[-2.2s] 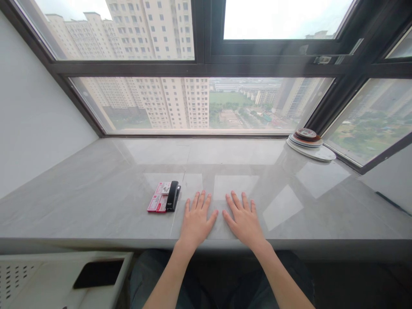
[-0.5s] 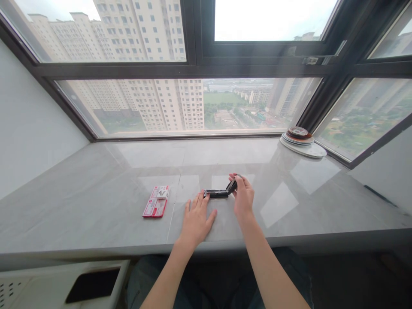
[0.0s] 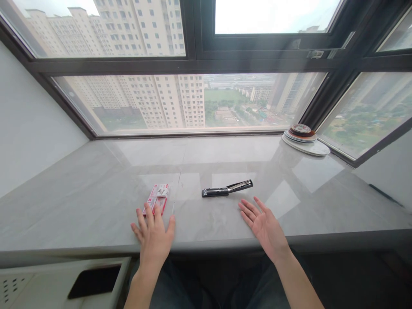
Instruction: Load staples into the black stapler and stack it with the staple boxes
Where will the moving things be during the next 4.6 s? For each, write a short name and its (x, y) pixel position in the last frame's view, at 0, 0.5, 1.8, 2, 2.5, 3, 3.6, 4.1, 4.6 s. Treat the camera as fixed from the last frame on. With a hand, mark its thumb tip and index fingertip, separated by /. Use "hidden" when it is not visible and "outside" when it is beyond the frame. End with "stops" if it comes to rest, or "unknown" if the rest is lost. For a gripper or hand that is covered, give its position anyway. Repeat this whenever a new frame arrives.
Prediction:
black stapler: (225, 190) (225, 190) (225, 190) (225, 190) (225, 190) (225, 190) (226, 194) (226, 197) (227, 201)
pink staple box: (160, 205) (217, 210) (218, 209) (213, 209) (215, 210) (223, 210) (223, 215) stops
silver strip of staples: hidden hidden hidden hidden (215, 206) (230, 207) (226, 212) (213, 205) (213, 204)
left hand: (171, 216)/(160, 202) (214, 217)/(218, 202) (211, 216)/(214, 201) (211, 216)/(214, 202) (211, 215)/(213, 201) (213, 208)/(213, 202) (212, 204)/(209, 196) unknown
right hand: (263, 204)/(254, 197) (223, 205)/(225, 215) (222, 207)/(221, 208) (219, 211)/(219, 212) (222, 207)/(221, 208) (232, 214)/(230, 206) (221, 216)/(221, 215) (213, 205)/(212, 204) (212, 205)/(211, 205)

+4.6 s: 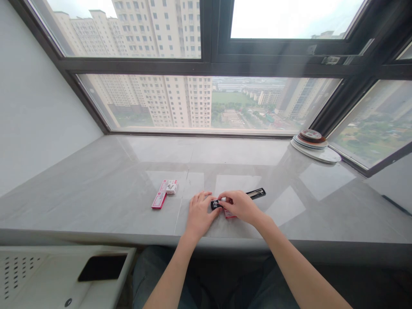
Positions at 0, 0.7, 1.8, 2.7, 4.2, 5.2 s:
black stapler: (234, 199) (233, 200) (221, 201) (234, 203) stops
pink staple box: (230, 214) (230, 214) (230, 214) (222, 211) (225, 218) (225, 218)
pink staple box: (158, 200) (158, 200) (158, 200) (158, 200) (222, 209) (225, 209)
pink staple box: (164, 186) (164, 186) (164, 186) (164, 186) (164, 186) (169, 211)
left hand: (219, 208)/(218, 201) (219, 208)/(218, 201) (218, 208)/(217, 200) (225, 224)/(224, 204) (220, 219)/(223, 202) (175, 220)/(172, 203)
right hand: (220, 202)/(219, 202) (226, 201)/(228, 203) (226, 202)/(226, 201) (235, 200)/(233, 196) stops

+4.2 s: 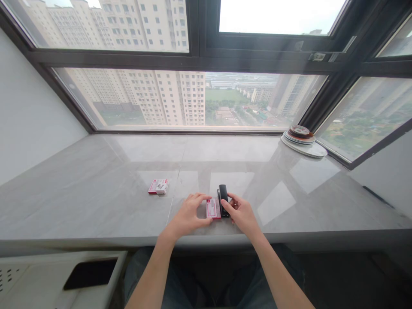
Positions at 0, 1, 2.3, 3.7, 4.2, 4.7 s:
black stapler: (223, 201) (223, 200) (223, 201) (295, 187) stops
pink staple box: (212, 207) (215, 207) (216, 209) (292, 197) (288, 195) (288, 195)
pink staple box: (153, 187) (158, 212) hidden hidden hidden hidden
small white patterned box: (162, 186) (162, 186) (170, 185) (281, 180) stops
left hand: (210, 217)/(213, 200) (165, 220)/(161, 204) (171, 179)/(169, 182) (288, 177)/(277, 173) (232, 199)/(237, 195) (201, 207)/(202, 191)
right hand: (225, 201)/(225, 195) (225, 200)/(226, 193) (220, 221)/(229, 197) (292, 205)/(287, 197) (277, 206)/(272, 197) (229, 205)/(229, 189)

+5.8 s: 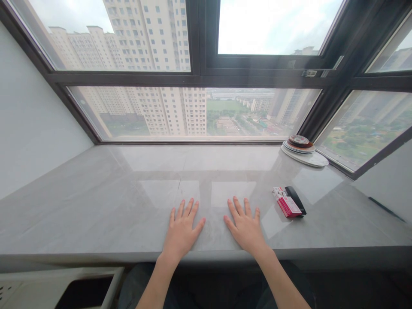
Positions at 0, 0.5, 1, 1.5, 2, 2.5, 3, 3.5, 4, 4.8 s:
black stapler: (295, 200) (295, 200) (295, 200) (295, 200) (295, 200) (295, 200) (296, 199) (239, 203) (229, 207) (231, 211)
pink staple box: (289, 207) (289, 207) (289, 207) (289, 207) (289, 207) (289, 207) (288, 207) (231, 210) (201, 208) (155, 215)
small white patterned box: (279, 193) (279, 193) (279, 193) (279, 193) (279, 193) (279, 193) (278, 192) (230, 194) (200, 194) (198, 189)

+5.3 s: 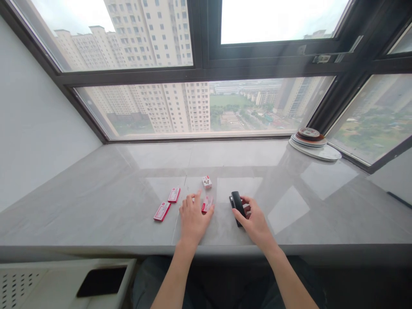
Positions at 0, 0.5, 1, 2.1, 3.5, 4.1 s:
black stapler: (238, 208) (220, 206) (233, 205) stops
pink staple box: (207, 204) (222, 226) (226, 223) (217, 223) (216, 222) (220, 223)
left hand: (211, 206)/(205, 195) (222, 233)/(222, 211) (218, 231)/(220, 218) (214, 230)/(215, 220) (214, 230)/(214, 218) (210, 229)/(208, 221)
right hand: (238, 209)/(240, 198) (216, 208)/(216, 202) (260, 203)/(255, 211) (217, 205)/(217, 208) (210, 206)/(209, 208) (233, 219)/(234, 224)

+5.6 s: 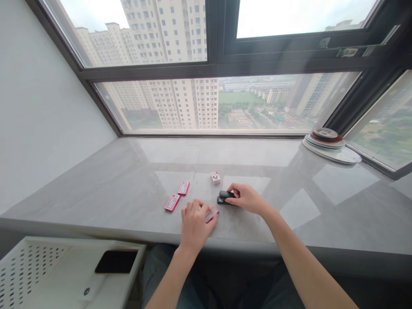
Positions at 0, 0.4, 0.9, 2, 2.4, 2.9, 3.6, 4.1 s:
black stapler: (227, 197) (227, 197) (239, 204) (179, 194) (180, 194) (183, 191) stops
pink staple box: (212, 215) (183, 204) hidden hidden hidden hidden (175, 201) (175, 201)
pink staple box: (183, 188) (183, 188) (202, 181) hidden hidden (171, 186) stops
small white patterned box: (216, 178) (216, 178) (216, 178) (176, 186) stops
left hand: (213, 214)/(211, 212) (188, 203)/(184, 198) (214, 191)/(208, 176) (176, 196)/(179, 185) (175, 197)/(179, 186) (191, 201)/(196, 190) (228, 213)/(226, 196) (227, 213)/(225, 196)
right hand: (229, 199)/(230, 196) (229, 200)/(231, 196) (237, 199)/(237, 197) (182, 195)/(179, 191) (183, 195)/(181, 192) (236, 202)/(235, 189) (238, 210)/(237, 194) unknown

